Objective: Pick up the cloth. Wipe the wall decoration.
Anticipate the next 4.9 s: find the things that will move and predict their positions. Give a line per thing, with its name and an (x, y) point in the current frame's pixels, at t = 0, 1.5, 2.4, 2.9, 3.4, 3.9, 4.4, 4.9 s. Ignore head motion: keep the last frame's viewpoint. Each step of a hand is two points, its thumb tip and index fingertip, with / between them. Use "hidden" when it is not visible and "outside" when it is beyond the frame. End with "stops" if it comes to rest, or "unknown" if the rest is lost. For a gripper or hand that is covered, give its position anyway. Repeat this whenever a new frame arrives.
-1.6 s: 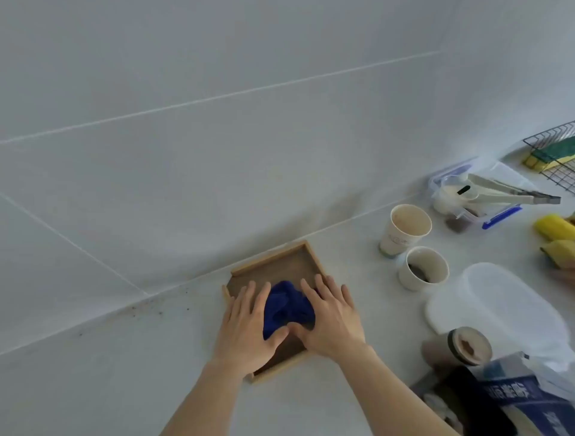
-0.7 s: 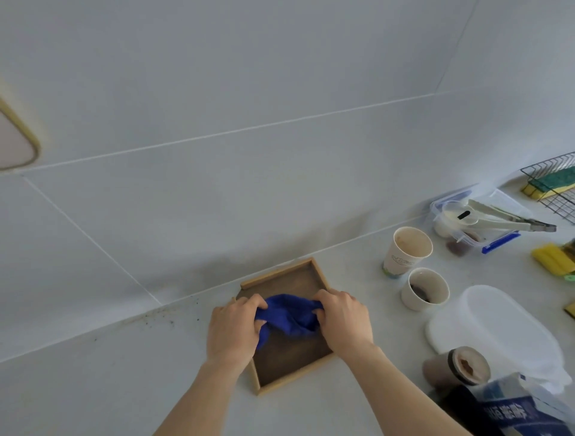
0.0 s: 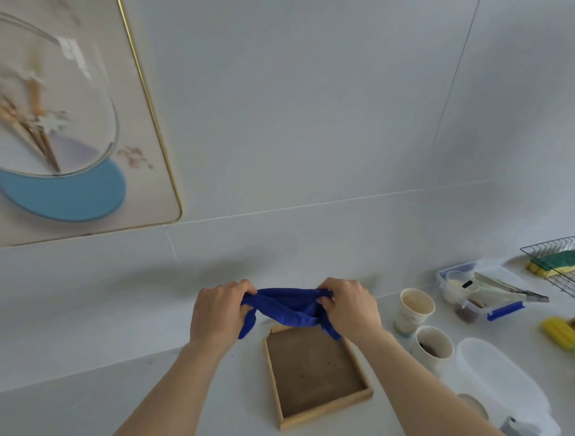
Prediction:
blue cloth: (288, 307) (58, 125) (109, 97) (151, 196) (123, 236) (55, 1) (57, 47) (108, 136)
left hand: (241, 300)/(252, 291) (22, 162)/(4, 128) (48, 109)/(14, 59) stops
right hand: (329, 295)/(319, 296) (80, 66)/(67, 85) (80, 107)/(113, 90) (146, 205)/(138, 184) (132, 213)/(139, 215) outside (30, 12)/outside (112, 123)/(102, 80)

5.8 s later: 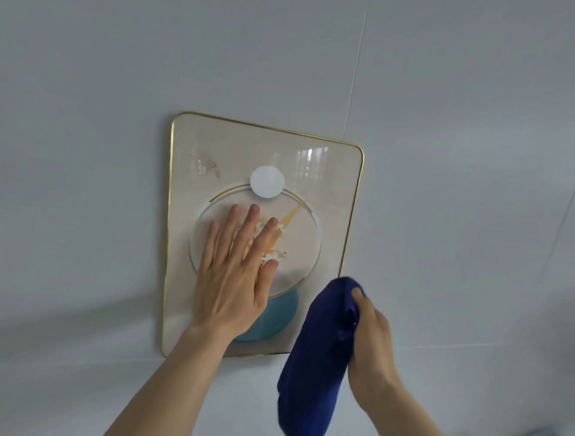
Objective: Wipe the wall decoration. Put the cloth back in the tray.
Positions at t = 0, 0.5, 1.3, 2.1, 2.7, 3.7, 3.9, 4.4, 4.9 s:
blue cloth: (319, 355) (249, 186) (216, 197) (229, 206) (263, 234) (333, 395) (320, 424) outside outside
left hand: (269, 256)/(268, 218) (207, 243)/(184, 203) (203, 243)/(181, 206) (202, 246)/(182, 209) (206, 248)/(181, 209) (206, 299)/(197, 261) (232, 331)/(226, 300) (278, 417)/(276, 375) (274, 408)/(267, 387)
right hand: (350, 294)/(333, 303) (232, 159)/(238, 150) (191, 182)/(197, 168) (205, 188)/(209, 169) (251, 222)/(253, 204) (337, 335)/(333, 331) (331, 367)/(332, 370) (291, 395)/(302, 383) (327, 429)/(325, 415)

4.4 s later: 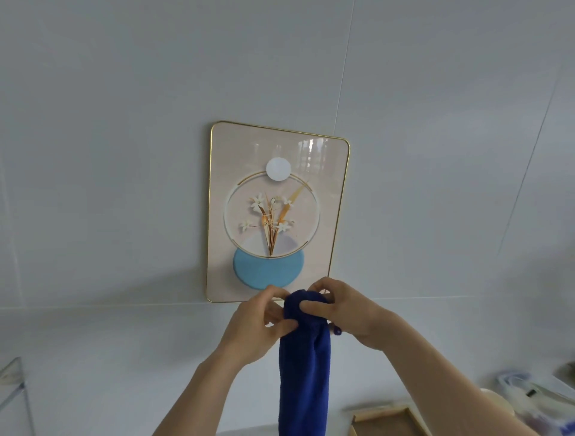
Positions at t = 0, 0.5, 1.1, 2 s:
blue cloth: (305, 360) (302, 367) (365, 370) (425, 410)
left hand: (293, 321)/(290, 297) (290, 313)/(285, 304) (346, 325)/(341, 319) (404, 393)/(403, 389)
right hand: (301, 304)/(308, 300) (325, 324)/(323, 316) (388, 334)/(385, 328) (436, 397)/(430, 390)

